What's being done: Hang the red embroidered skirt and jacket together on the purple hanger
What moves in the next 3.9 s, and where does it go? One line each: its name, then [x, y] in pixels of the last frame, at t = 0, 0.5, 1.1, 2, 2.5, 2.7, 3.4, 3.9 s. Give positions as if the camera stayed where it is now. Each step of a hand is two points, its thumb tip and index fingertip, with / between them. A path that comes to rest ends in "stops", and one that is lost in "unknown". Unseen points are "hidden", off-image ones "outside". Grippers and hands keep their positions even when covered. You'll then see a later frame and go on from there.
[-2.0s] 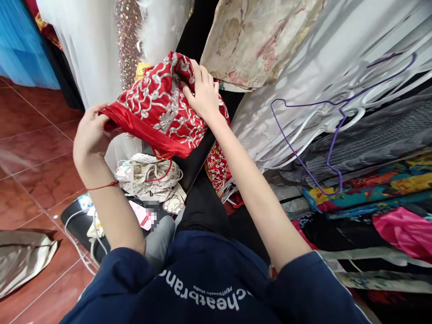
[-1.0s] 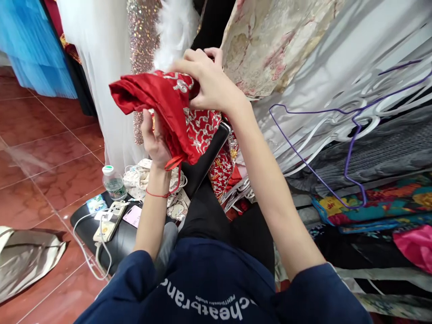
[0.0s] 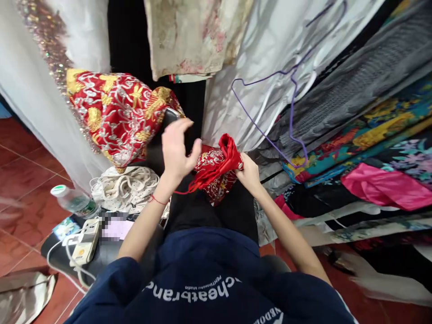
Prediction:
red embroidered skirt: [216, 169] [244, 175] [262, 172] [241, 167] [250, 171] [254, 176] [264, 162] [257, 163]
purple wire hanger: [283, 95] [283, 95] [283, 95] [283, 95] [283, 95] [297, 85] [283, 82] [280, 83]
left hand: [200, 140]/[188, 119] [252, 172]/[240, 159] [272, 159]/[260, 168] [222, 104]/[221, 108] [256, 125]/[251, 121] [260, 131]/[251, 133] [253, 129]/[242, 130] [251, 129]/[241, 133]
right hand: [235, 165]/[230, 161] [267, 171]/[267, 163] [283, 168]/[281, 165] [283, 176]/[288, 184] [313, 166]/[303, 175] [315, 167]/[303, 174] [368, 104]/[359, 124] [310, 98]/[315, 109]

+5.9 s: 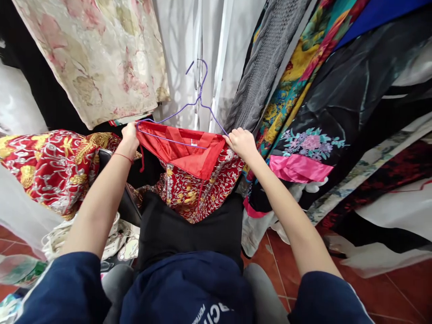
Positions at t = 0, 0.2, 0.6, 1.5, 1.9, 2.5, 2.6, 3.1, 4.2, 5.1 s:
red embroidered skirt: [192, 171] [193, 170] [195, 171] [195, 170] [190, 168] [187, 169] [188, 170] [197, 170] [201, 168] [201, 163]
left hand: [140, 123]/[139, 124] [139, 118]/[135, 118] [163, 119]/[157, 113] [152, 118]/[158, 120] [145, 122]/[150, 118] [149, 113]/[152, 109] [146, 114]/[147, 107] [182, 159]/[180, 158] [179, 130]/[175, 133] [177, 127]/[165, 132]
right hand: [224, 136]/[228, 141] [226, 136]/[231, 140] [228, 136]/[236, 140] [197, 143]/[191, 142] [163, 123]/[165, 119] [161, 122]/[160, 118] [164, 118]/[161, 117] [180, 115]/[177, 110] [220, 116]/[228, 111] [256, 109]/[250, 112]

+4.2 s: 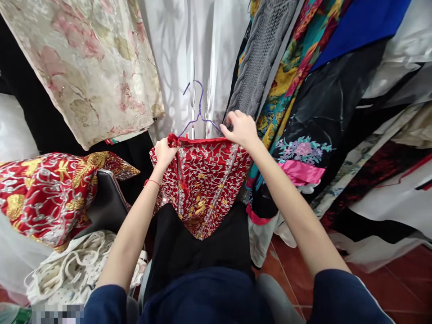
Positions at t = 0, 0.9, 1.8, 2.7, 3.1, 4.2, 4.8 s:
left hand: [178, 145]/[174, 148] [176, 142]/[165, 148] [164, 144]/[163, 151] [164, 151]/[166, 147] [157, 141]/[158, 141] [181, 187]/[180, 189] [182, 188]/[181, 190]
right hand: [217, 130]/[224, 124] [249, 121]/[244, 124] [202, 160]/[202, 145] [175, 143]/[176, 143] [166, 142]/[170, 139] [170, 141]/[169, 141] [171, 141]/[169, 141]

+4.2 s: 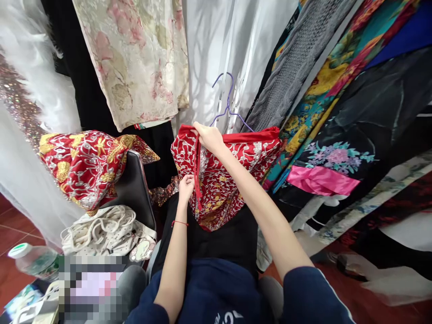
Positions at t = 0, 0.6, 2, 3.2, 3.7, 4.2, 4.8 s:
left hand: [198, 176]/[195, 178] [197, 178]/[197, 179] [199, 162]/[198, 165] [197, 170]/[194, 174] [193, 170]/[191, 174] [188, 171]/[187, 175] [189, 169]/[190, 169]
right hand: [194, 129]/[193, 130] [195, 130]/[193, 130] [193, 132]/[193, 131] [192, 156]/[194, 159] [186, 154]/[186, 156] unknown

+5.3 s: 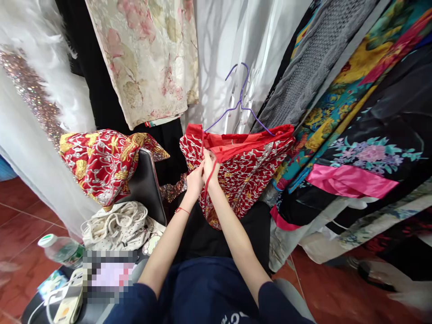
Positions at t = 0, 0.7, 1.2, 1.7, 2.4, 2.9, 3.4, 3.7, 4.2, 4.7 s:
red embroidered skirt: [235, 171] [228, 171] [231, 167] [231, 161] [231, 154] [232, 154] [232, 154] [232, 154] [233, 160] [230, 155]
left hand: [203, 171]/[204, 169] [204, 173]/[202, 174] [199, 142]/[194, 140] [208, 158]/[209, 162] [202, 151]/[203, 153] [206, 142]/[204, 148] [204, 147]/[194, 146] [196, 142]/[193, 144] [189, 162]/[186, 162] [199, 153]/[201, 153]

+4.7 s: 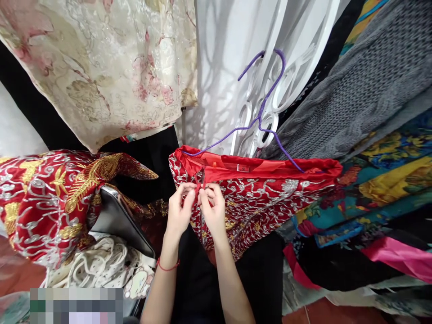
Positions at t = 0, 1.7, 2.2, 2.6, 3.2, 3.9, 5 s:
red embroidered skirt: [240, 200] [236, 214] [238, 206] [239, 212] [237, 218] stops
left hand: [192, 192]/[197, 191] [183, 154]/[179, 161] [174, 140]/[171, 134] [182, 147]/[184, 150] [204, 185]/[206, 183] [182, 171]/[184, 170] [183, 162]/[182, 165]
right hand: [201, 191]/[201, 190] [330, 168]/[324, 164] [341, 146]/[336, 140] [330, 150]/[326, 145] [203, 178]/[205, 175] [220, 171]/[218, 176] [226, 169]/[220, 168]

